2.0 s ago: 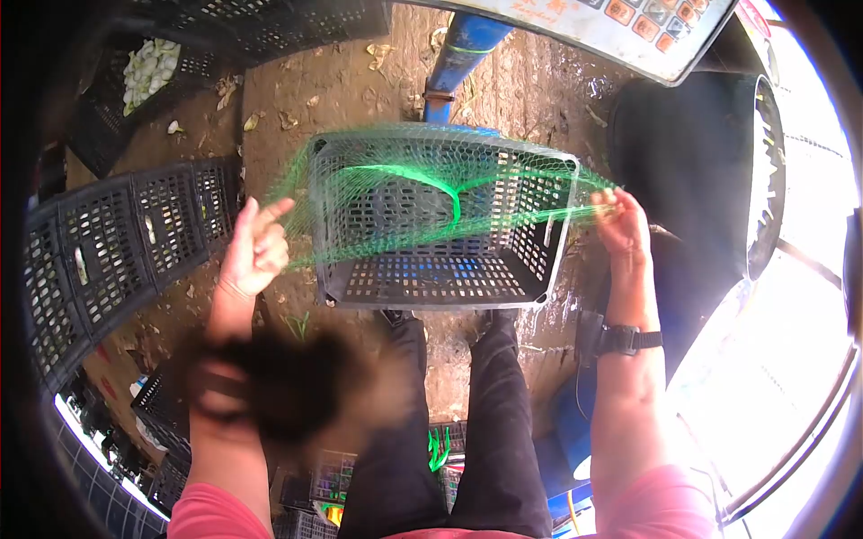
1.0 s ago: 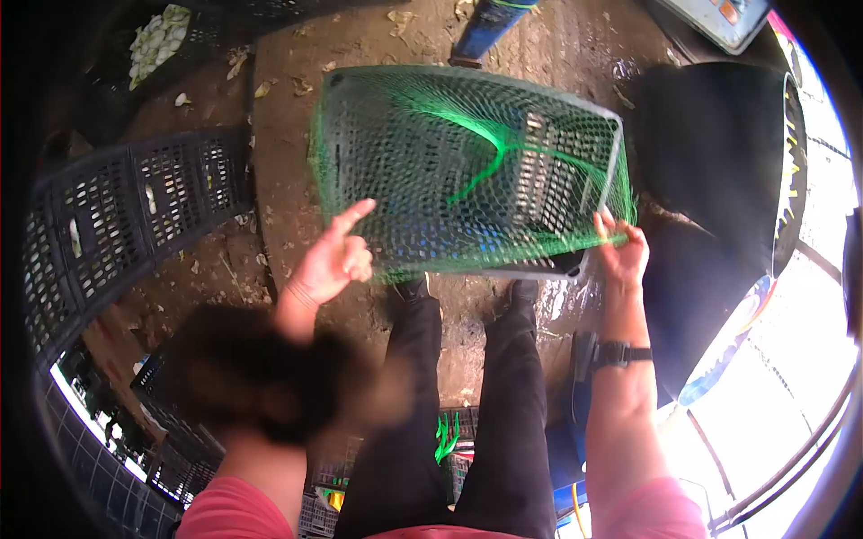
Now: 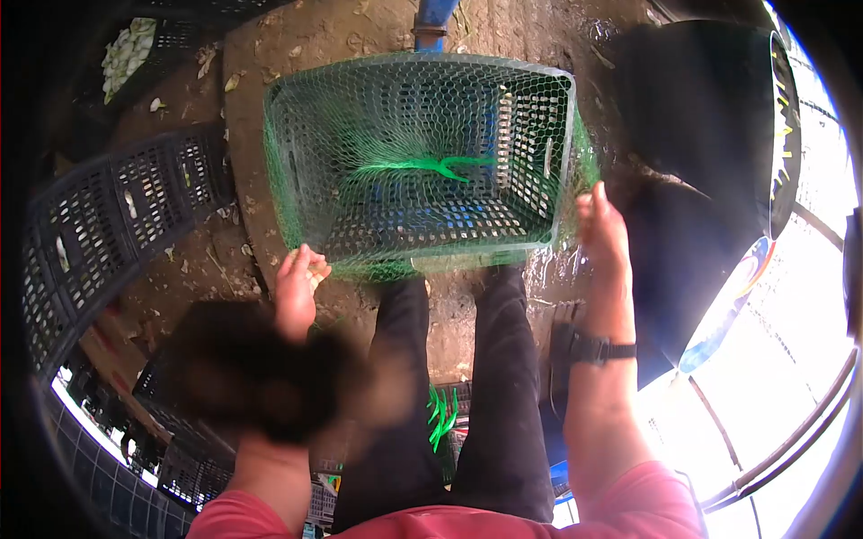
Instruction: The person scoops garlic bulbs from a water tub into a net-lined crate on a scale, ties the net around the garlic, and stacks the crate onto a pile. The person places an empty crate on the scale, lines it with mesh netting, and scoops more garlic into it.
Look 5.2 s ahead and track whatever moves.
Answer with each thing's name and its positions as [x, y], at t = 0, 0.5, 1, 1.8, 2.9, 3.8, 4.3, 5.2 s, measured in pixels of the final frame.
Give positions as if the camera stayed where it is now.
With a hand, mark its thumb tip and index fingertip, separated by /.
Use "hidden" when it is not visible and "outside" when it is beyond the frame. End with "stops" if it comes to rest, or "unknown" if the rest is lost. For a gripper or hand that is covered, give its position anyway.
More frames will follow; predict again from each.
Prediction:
green mesh net bag: [425, 168] [422, 184] [444, 133] stops
black plastic crate: [421, 162] [424, 170] [398, 124] stops
pink plastic colander scoop: hidden hidden hidden [749, 301] [715, 323] [706, 309] [714, 305] [745, 322]
scoopful of garlic bulbs: hidden hidden hidden hidden hidden [677, 271] [694, 279] [739, 311]
left hand: [303, 248]/[312, 255] [284, 254]/[296, 256] [253, 247]/[250, 242] [366, 282]/[360, 277] [742, 267]/[746, 248] [741, 269]/[747, 247] [744, 263]/[743, 241] [493, 275]/[478, 242]
right hand: [595, 186]/[585, 204] [550, 242]/[546, 236] [550, 235]/[541, 234] [724, 340]/[721, 339] [702, 338]/[712, 333] [705, 309]/[701, 299] [703, 324]/[701, 313] [731, 357]/[728, 338]

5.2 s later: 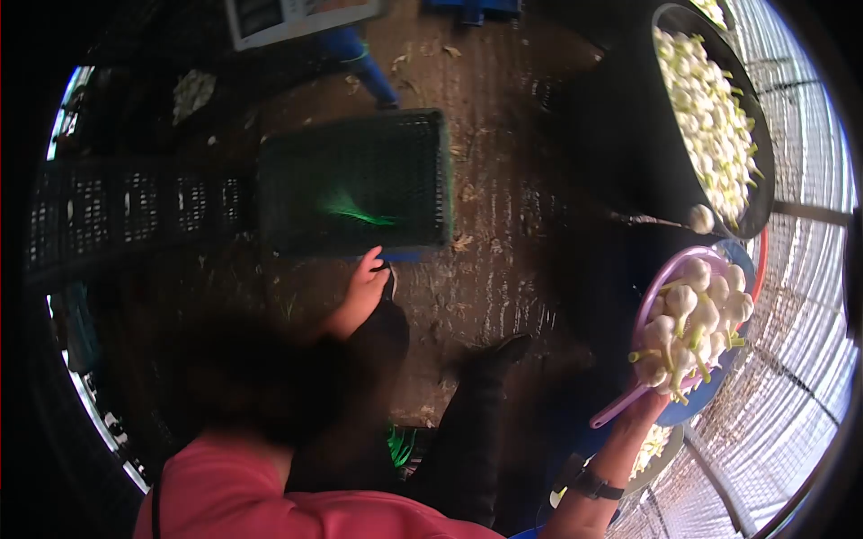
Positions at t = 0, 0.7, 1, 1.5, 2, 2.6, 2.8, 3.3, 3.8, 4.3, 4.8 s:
pink plastic colander scoop: [688, 323] [363, 175] [545, 177] [682, 386] [652, 353] [666, 350] [682, 312] [722, 360] [694, 370] [462, 199] [449, 133]
single white garlic bulb: hidden [534, 125] [534, 125] [534, 125] [534, 125] [527, 145] [544, 158] [716, 279] [580, 362] hidden hidden
scoopful of garlic bulbs: [692, 323] [338, 190] [366, 192] [366, 192] [366, 192] [366, 192] [366, 192] [366, 192] [366, 192] [366, 192] hidden
scoopful of garlic bulbs: hidden hidden hidden hidden hidden hidden hidden [722, 355] [690, 364] [455, 200] hidden
left hand: [387, 272]/[379, 247] [361, 251]/[361, 235] [371, 253]/[360, 233] [500, 228]/[503, 202] [538, 142]/[539, 121] [522, 148]/[527, 140] [543, 161]/[541, 152] [701, 280]/[713, 267] [573, 368]/[583, 353] [397, 415]/[392, 397] [356, 391]/[354, 375]
right hand: [671, 369]/[667, 348] [397, 215]/[392, 166] [557, 244]/[602, 210] [681, 407]/[695, 404] [656, 348]/[651, 343] [671, 360]/[668, 357] [676, 355]/[676, 355] [698, 386]/[697, 379] [676, 417]/[679, 397] [487, 249]/[504, 209] [456, 185]/[479, 144]

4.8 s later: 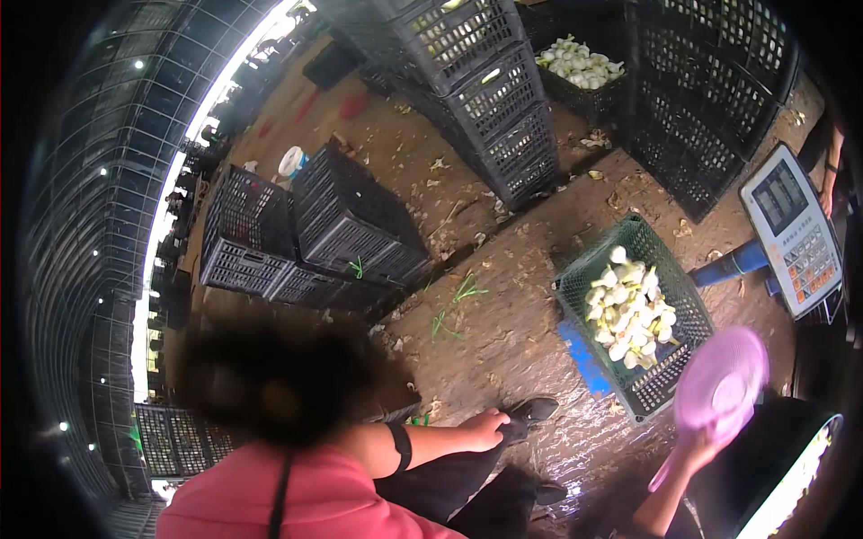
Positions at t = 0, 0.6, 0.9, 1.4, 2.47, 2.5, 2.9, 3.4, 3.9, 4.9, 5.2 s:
pink plastic colander scoop: [721, 384] outside outside outside [697, 469] [699, 440] [728, 381] outside outside outside outside
single white garlic bulb: hidden [541, 495] [528, 519] hidden hidden hidden hidden hidden hidden hidden hidden
scoopful of garlic bulbs: hidden hidden hidden outside [700, 459] [703, 428] hidden hidden hidden hidden hidden
left hand: [499, 434]/[507, 422] [540, 504]/[549, 493] [524, 528]/[535, 521] [533, 525]/[543, 517] [538, 428]/[548, 413] [539, 424]/[548, 409] [530, 412]/[537, 397] [513, 395]/[520, 385] [517, 449]/[524, 439] [556, 461]/[564, 451] [534, 437]/[542, 427]
right hand: [702, 425]/[728, 419] outside outside outside [675, 503]/[687, 490] [680, 486]/[695, 472] [709, 422]/[741, 416] outside outside outside outside

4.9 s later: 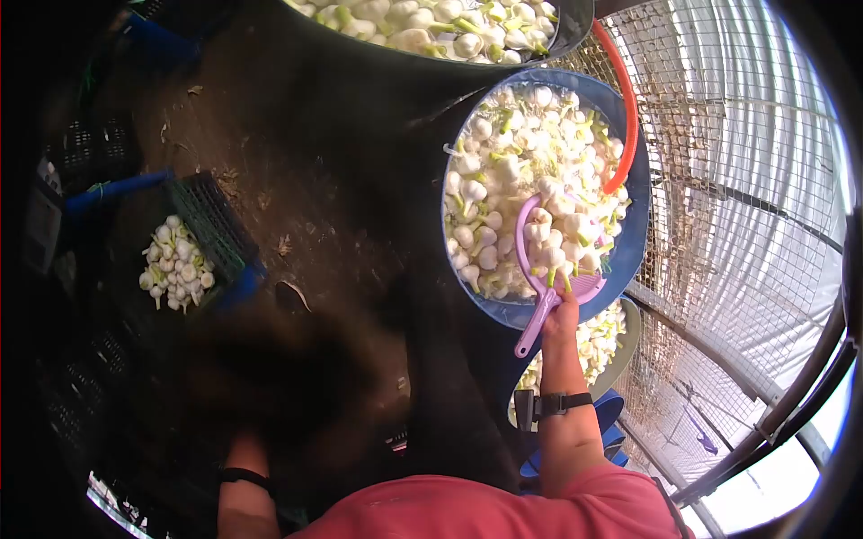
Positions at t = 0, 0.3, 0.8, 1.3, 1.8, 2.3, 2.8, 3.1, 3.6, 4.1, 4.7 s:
pink plastic colander scoop: [562, 252] [566, 241] [189, 243] [163, 243] [316, 181] [603, 221] outside [512, 13] [484, 21] outside outside
scoopful of garlic bulbs: [566, 236] [569, 225] [182, 243] [161, 265] hidden hidden hidden hidden hidden hidden hidden
left hand: [265, 377]/[263, 362] [256, 388]/[254, 375] [213, 344]/[203, 328] [203, 348]/[197, 335] [205, 364]/[200, 349] [188, 309]/[187, 292] outside outside outside outside outside
right hand: [558, 287]/[552, 283] [559, 296]/[550, 283] [213, 274]/[213, 252] [180, 268]/[180, 238] [337, 260]/[342, 249] [606, 265]/[654, 251] outside [510, 28]/[516, 22] [462, 23]/[460, 23] outside outside

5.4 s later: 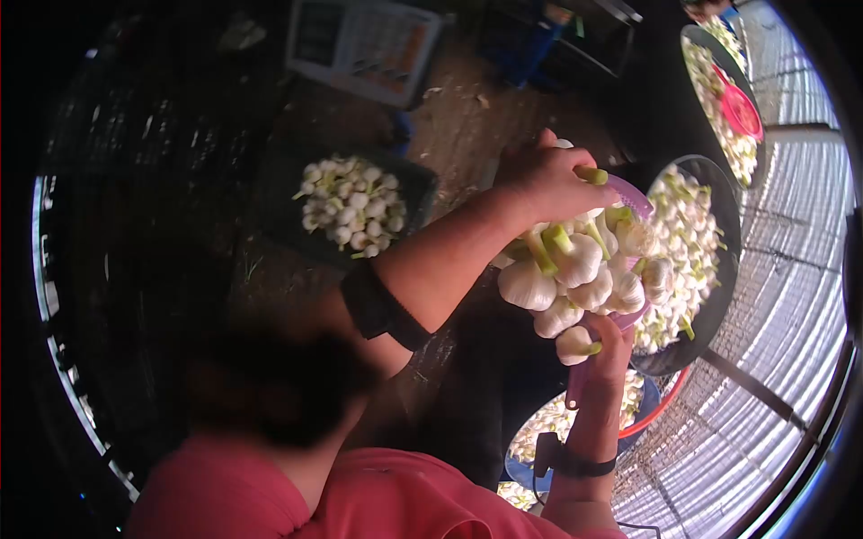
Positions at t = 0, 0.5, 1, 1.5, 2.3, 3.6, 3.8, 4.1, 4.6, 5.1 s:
pink plastic colander scoop: [600, 256] [347, 192] [424, 195] [605, 273] [646, 291] [689, 284] [688, 283] [632, 244] [360, 196] [420, 160]
scoopful of garlic bulbs: [577, 263] [317, 204] hidden hidden hidden hidden hidden hidden hidden hidden
scoopful of garlic bulbs: hidden hidden hidden hidden hidden [695, 277] [692, 274] [620, 239] [347, 201] hidden
left hand: [608, 203]/[582, 173] [296, 202]/[295, 190] [319, 226]/[299, 205] [370, 280]/[367, 259] [330, 413]/[324, 400] [518, 266]/[524, 241] [480, 293]/[486, 269] [401, 303]/[399, 278] [315, 236]/[327, 236] [321, 296]/[323, 290]
right hand: [596, 315]/[596, 293] [367, 226]/[364, 188] [434, 245]/[459, 211] [600, 330]/[604, 320] [651, 289]/[638, 289] [676, 316]/[673, 314] [677, 327]/[681, 314] [629, 307]/[622, 302] [387, 230]/[391, 192] [429, 199]/[454, 184]

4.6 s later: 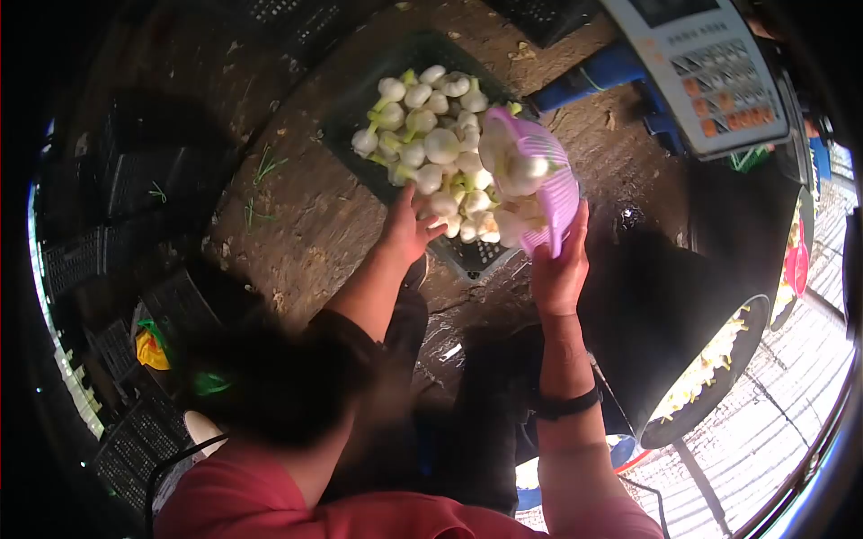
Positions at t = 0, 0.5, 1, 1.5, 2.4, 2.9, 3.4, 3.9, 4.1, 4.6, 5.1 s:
pink plastic colander scoop: [533, 182] [625, 192] [626, 320] [629, 392] [664, 383] [683, 404] [691, 418] [578, 185] [458, 132] [604, 291] [570, 475]
scoopful of garlic bulbs: hidden hidden hidden hidden hidden [688, 398] [700, 410] [570, 155] [412, 117] hidden hidden
left hand: [414, 184]/[418, 187] [387, 266]/[380, 252] [397, 285]/[386, 267] [472, 297]/[466, 274] [522, 344]/[516, 322] [526, 333]/[521, 311] [467, 310]/[463, 291] [380, 143]/[373, 123] [382, 132]/[376, 100] [341, 214]/[345, 179] [285, 299]/[293, 269]
right hand: [548, 245]/[582, 206] [622, 246]/[642, 240] [613, 370]/[620, 358] [612, 435]/[606, 438] [663, 389]/[660, 385] [672, 420]/[668, 417] [665, 450]/[664, 443] [584, 256]/[598, 226] [498, 190]/[500, 135] [576, 341]/[585, 332] [552, 479]/[549, 467]

